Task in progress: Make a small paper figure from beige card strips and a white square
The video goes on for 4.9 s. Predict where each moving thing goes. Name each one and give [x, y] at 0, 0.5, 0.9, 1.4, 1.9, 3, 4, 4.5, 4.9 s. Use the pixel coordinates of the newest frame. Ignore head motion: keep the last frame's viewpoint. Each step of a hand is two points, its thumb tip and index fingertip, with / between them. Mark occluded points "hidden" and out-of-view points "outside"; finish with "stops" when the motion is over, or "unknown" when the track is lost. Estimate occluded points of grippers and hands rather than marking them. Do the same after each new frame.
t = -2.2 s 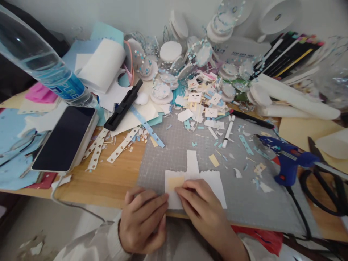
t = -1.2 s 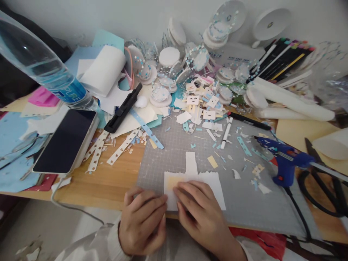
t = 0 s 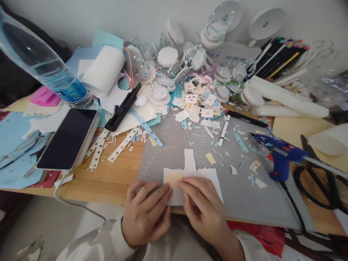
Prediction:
torn white paper sheet with a tab: [192, 180] [192, 180] [192, 180] [195, 210] [195, 189] [194, 189] [193, 184] stops
small beige card rectangle: [174, 178] [174, 184] [179, 208] [285, 205] [273, 196] [181, 175] [182, 169] stops
left hand: [167, 204]/[177, 193] [169, 214]/[176, 199] [170, 212]/[177, 202] [164, 221]/[169, 223] [177, 169]/[171, 180] [177, 161]/[178, 161] [179, 164]/[177, 159] [179, 166]/[171, 172] [179, 168]/[170, 174]
right hand: [189, 196]/[179, 186] [182, 214]/[175, 191] [184, 215]/[177, 206] [286, 208]/[285, 202] [273, 191]/[266, 188] [182, 171]/[186, 173] [185, 165]/[188, 168] stops

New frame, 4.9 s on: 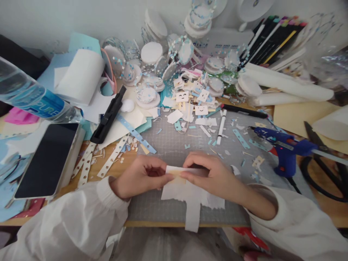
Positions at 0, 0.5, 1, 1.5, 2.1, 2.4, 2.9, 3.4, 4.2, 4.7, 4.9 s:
torn white paper sheet with a tab: [193, 191] [192, 188] [192, 188] [192, 188] [191, 185] [190, 188] [186, 186] [184, 184] [182, 182] [182, 180] [182, 179]
small beige card rectangle: [177, 178] [176, 176] [175, 176] [176, 176] [176, 178] [175, 181] [171, 179] [168, 178] stops
left hand: [175, 179]/[166, 185] [173, 176]/[167, 182] [175, 176]/[166, 182] [174, 176]/[165, 180] [183, 174]/[175, 174] [184, 175]/[181, 174] [181, 167]/[180, 171] [179, 167]/[178, 171] [180, 166]/[179, 171] [179, 163]/[179, 170] [180, 165]/[175, 172]
right hand: [182, 173]/[184, 174] [185, 172]/[186, 175] [186, 173]/[185, 175] [185, 171]/[185, 174] [190, 168]/[190, 172] [186, 168]/[185, 172] [186, 168]/[185, 170] [185, 169]/[184, 173] [183, 170]/[184, 167] [185, 169]/[185, 175] [187, 168]/[186, 172]

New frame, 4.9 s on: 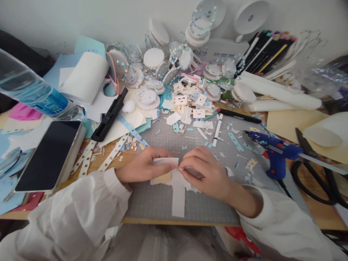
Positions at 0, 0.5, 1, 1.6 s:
right hand: [183, 167]/[182, 171] [179, 173]/[180, 164] [180, 173]/[184, 177] [182, 189]/[185, 195]

